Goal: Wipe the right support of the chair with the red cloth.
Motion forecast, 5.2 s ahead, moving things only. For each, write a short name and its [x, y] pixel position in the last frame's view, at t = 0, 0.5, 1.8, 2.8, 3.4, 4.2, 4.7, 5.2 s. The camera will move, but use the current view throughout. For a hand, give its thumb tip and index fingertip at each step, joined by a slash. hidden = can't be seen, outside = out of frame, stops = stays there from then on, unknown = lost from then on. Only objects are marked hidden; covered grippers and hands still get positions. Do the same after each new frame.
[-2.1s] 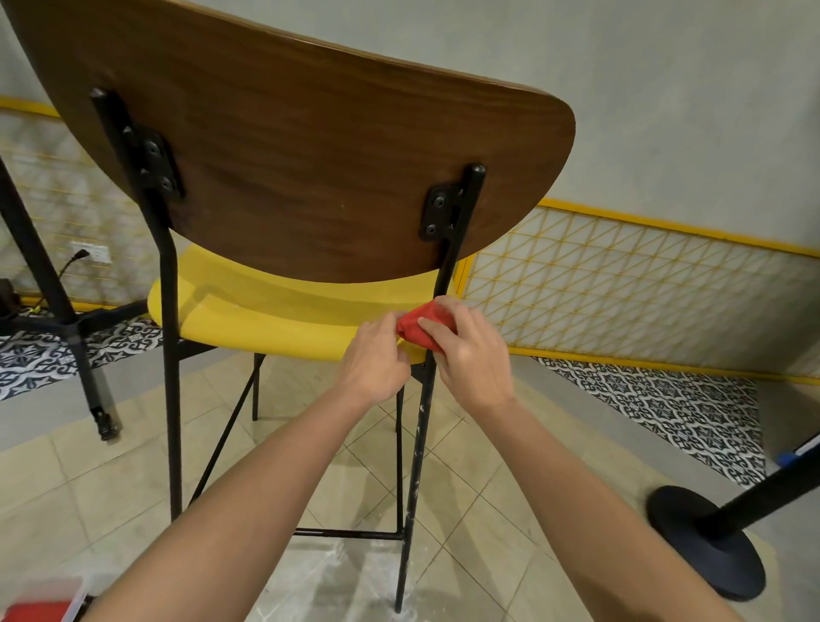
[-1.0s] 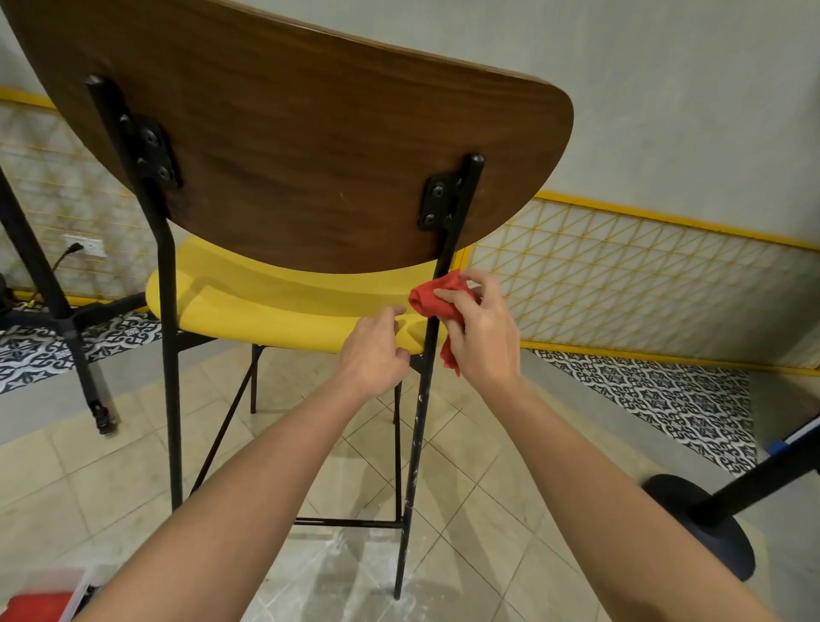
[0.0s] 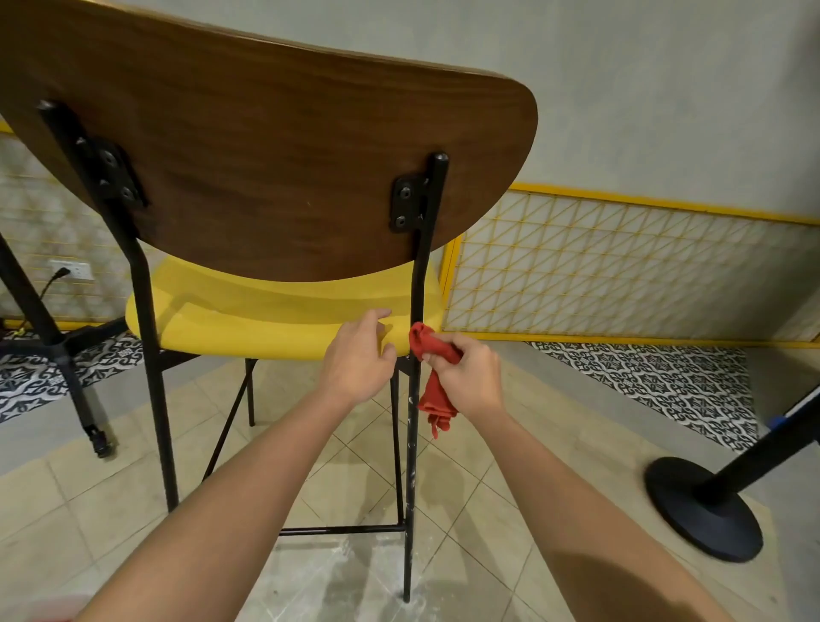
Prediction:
red cloth: [434, 376] [423, 394] [418, 423] [436, 406] [435, 430] [400, 419] [415, 426] [415, 424]
left hand: [390, 338]/[387, 302] [398, 355]/[395, 324] [394, 394]/[393, 372] [388, 390]/[387, 367] [402, 406]/[398, 383] [388, 385]/[378, 379] [404, 393]/[403, 390] [404, 390]/[402, 387]
right hand: [425, 353]/[427, 335] [416, 371]/[420, 352] [412, 397]/[417, 392] [437, 376]/[436, 371] [429, 408]/[432, 398] [436, 387]/[438, 369] [438, 383]/[419, 386] [437, 383]/[414, 389]

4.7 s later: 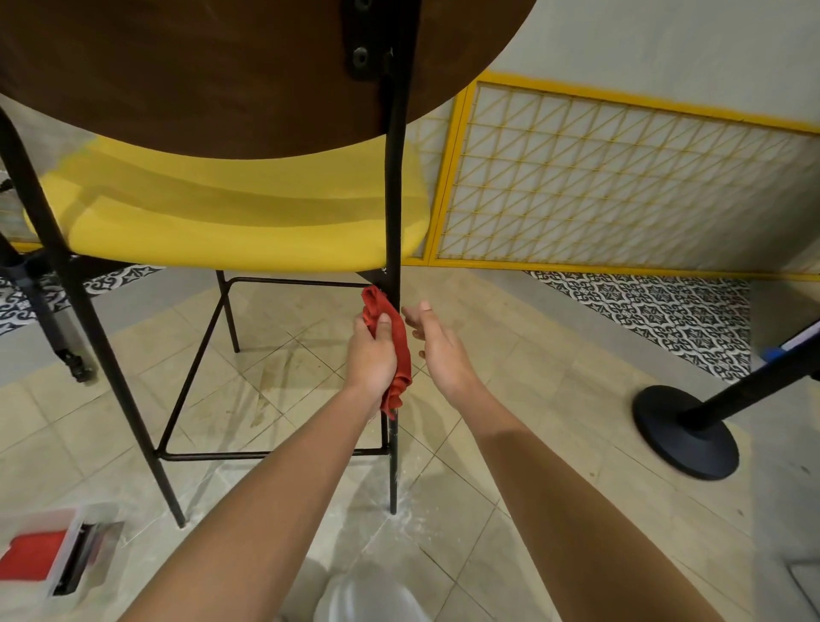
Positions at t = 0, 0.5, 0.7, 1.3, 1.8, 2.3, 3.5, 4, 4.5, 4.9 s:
red cloth: [395, 350] [394, 348] [388, 357] [392, 361] [381, 388] [383, 412] [379, 397] [388, 402] [421, 365] [392, 340]
left hand: [381, 313]/[381, 310] [381, 309]/[380, 306] [379, 321]/[383, 320] [383, 324]/[385, 321] [377, 357]/[384, 355] [380, 378]/[387, 379] [376, 364]/[383, 364] [387, 364]/[369, 369] [402, 354]/[398, 330] [371, 334]/[364, 311]
right hand: [421, 301]/[400, 306] [419, 301]/[394, 309] [418, 305]/[395, 311] [423, 312]/[402, 314] [418, 333]/[398, 337] [421, 338]/[401, 345] [422, 340]/[399, 349] [404, 354]/[399, 353] [421, 323]/[432, 306] [388, 303]/[406, 289]

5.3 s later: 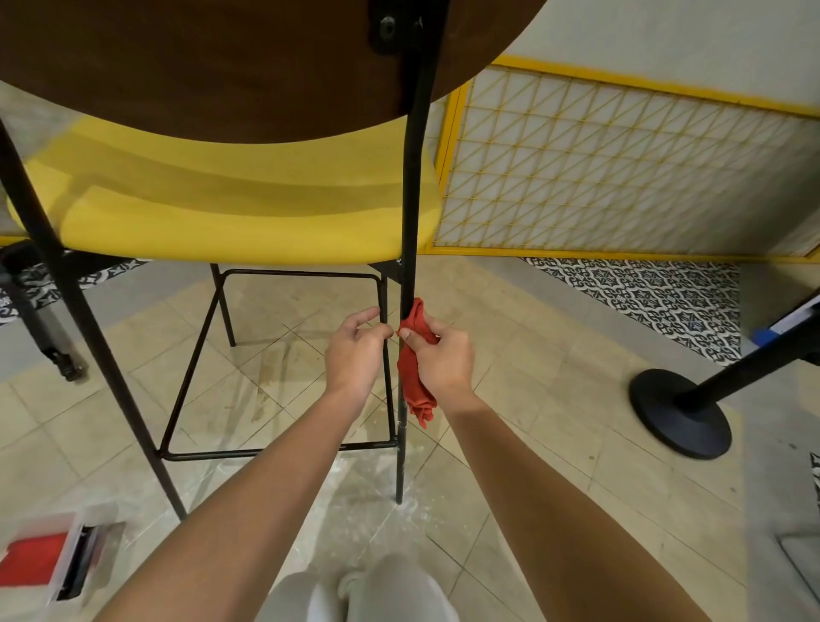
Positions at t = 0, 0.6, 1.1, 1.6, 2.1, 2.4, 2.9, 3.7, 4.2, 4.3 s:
red cloth: [413, 363] [408, 361] [415, 378] [395, 328] [397, 279] [391, 285] [400, 273] [392, 287] [399, 288] [396, 350]
left hand: [389, 326]/[382, 305] [385, 331]/[384, 317] [406, 338]/[392, 340] [389, 291]/[387, 280] [392, 270]/[390, 253] [384, 279]/[382, 280] [390, 275]/[387, 262] [390, 284]/[385, 276] [394, 281]/[392, 266] [404, 296]/[402, 282]
right hand: [404, 326]/[417, 308] [400, 338]/[407, 318] [409, 347]/[437, 314] [379, 331]/[416, 265] [413, 309]/[436, 265] [406, 303]/[432, 260] [403, 304]/[429, 260] [407, 303]/[435, 256] [411, 305]/[435, 262] [418, 303]/[435, 270]

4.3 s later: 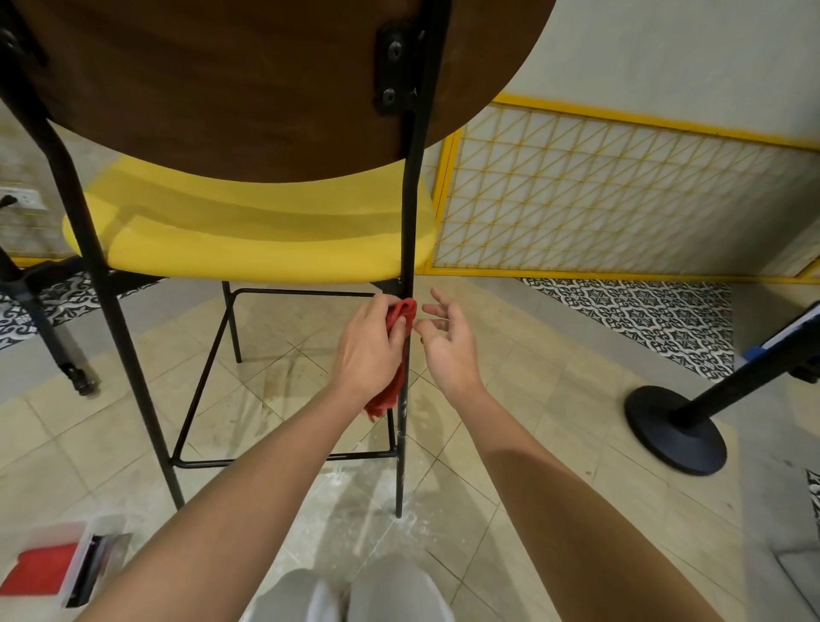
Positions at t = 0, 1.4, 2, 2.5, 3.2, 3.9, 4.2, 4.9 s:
red cloth: [396, 359] [407, 397] [404, 416] [402, 413] [406, 451] [405, 462] [414, 472] [377, 460]
left hand: [403, 311]/[401, 298] [386, 355]/[389, 354] [387, 376]/[394, 373] [385, 379]/[397, 377] [386, 405]/[396, 407] [388, 415]/[395, 419] [400, 449]/[389, 449] [380, 426]/[372, 424]
right hand: [415, 317]/[431, 288] [404, 366]/[416, 345] [400, 401]/[409, 377] [399, 391]/[408, 369] [399, 436]/[404, 416] [398, 445]/[404, 424] [409, 457]/[430, 426] [417, 462]/[433, 428]

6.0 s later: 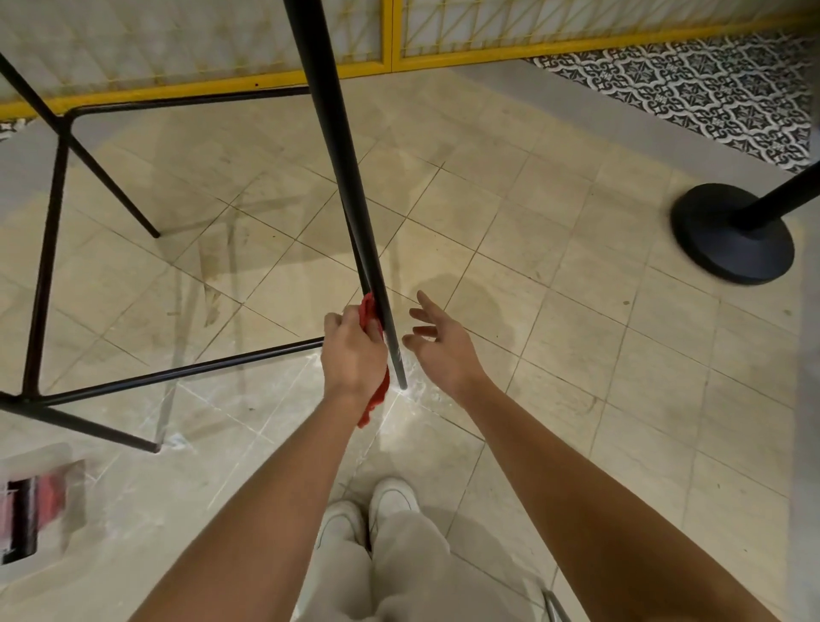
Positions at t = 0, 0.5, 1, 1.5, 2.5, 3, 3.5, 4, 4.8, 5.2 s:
red cloth: [378, 359] [362, 330] [404, 384] [407, 375] [420, 390] [395, 375] [399, 374] [401, 388] [418, 399] [404, 397]
left hand: [366, 313]/[365, 315] [360, 295]/[367, 291] [392, 354]/[390, 352] [378, 347]/[379, 346] [383, 350]/[393, 351] [365, 350]/[366, 340] [369, 346]/[373, 333] [377, 351]/[378, 340] [379, 358]/[378, 349] [379, 353]/[384, 351]
right hand: [405, 336]/[421, 290] [398, 335]/[409, 292] [407, 344]/[409, 301] [412, 342]/[417, 306] [416, 360]/[421, 339] [398, 352]/[402, 326] [405, 355]/[405, 332] [403, 364]/[401, 350] [427, 378]/[429, 363] [413, 373]/[405, 362]

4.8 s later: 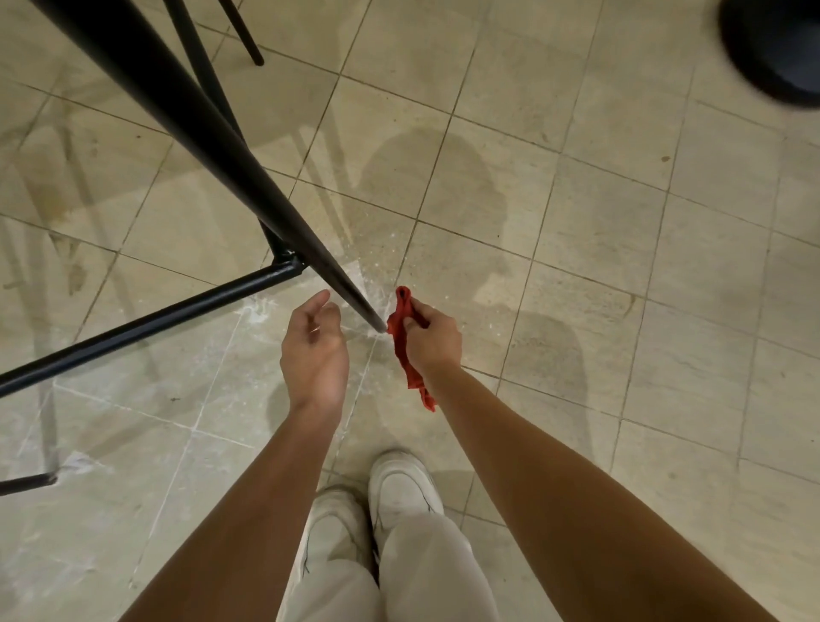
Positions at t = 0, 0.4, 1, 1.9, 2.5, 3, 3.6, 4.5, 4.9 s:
red cloth: [404, 346] [382, 349] [386, 347] [379, 388] [367, 334] [375, 308] [384, 365] [363, 324] [374, 334]
left hand: [329, 304]/[327, 289] [330, 295]/[338, 289] [341, 301]/[350, 294] [357, 335]/[350, 325] [309, 288]/[323, 274] [344, 285]/[314, 293] [330, 291]/[352, 307] [304, 303]/[309, 278] [324, 309]/[327, 286]
right hand: [412, 316]/[410, 293] [390, 312]/[376, 297] [388, 312]/[373, 299] [352, 363]/[357, 299] [388, 293]/[389, 267] [398, 269]/[390, 260] [349, 317]/[340, 280] [336, 279]/[338, 264] [359, 294]/[355, 273]

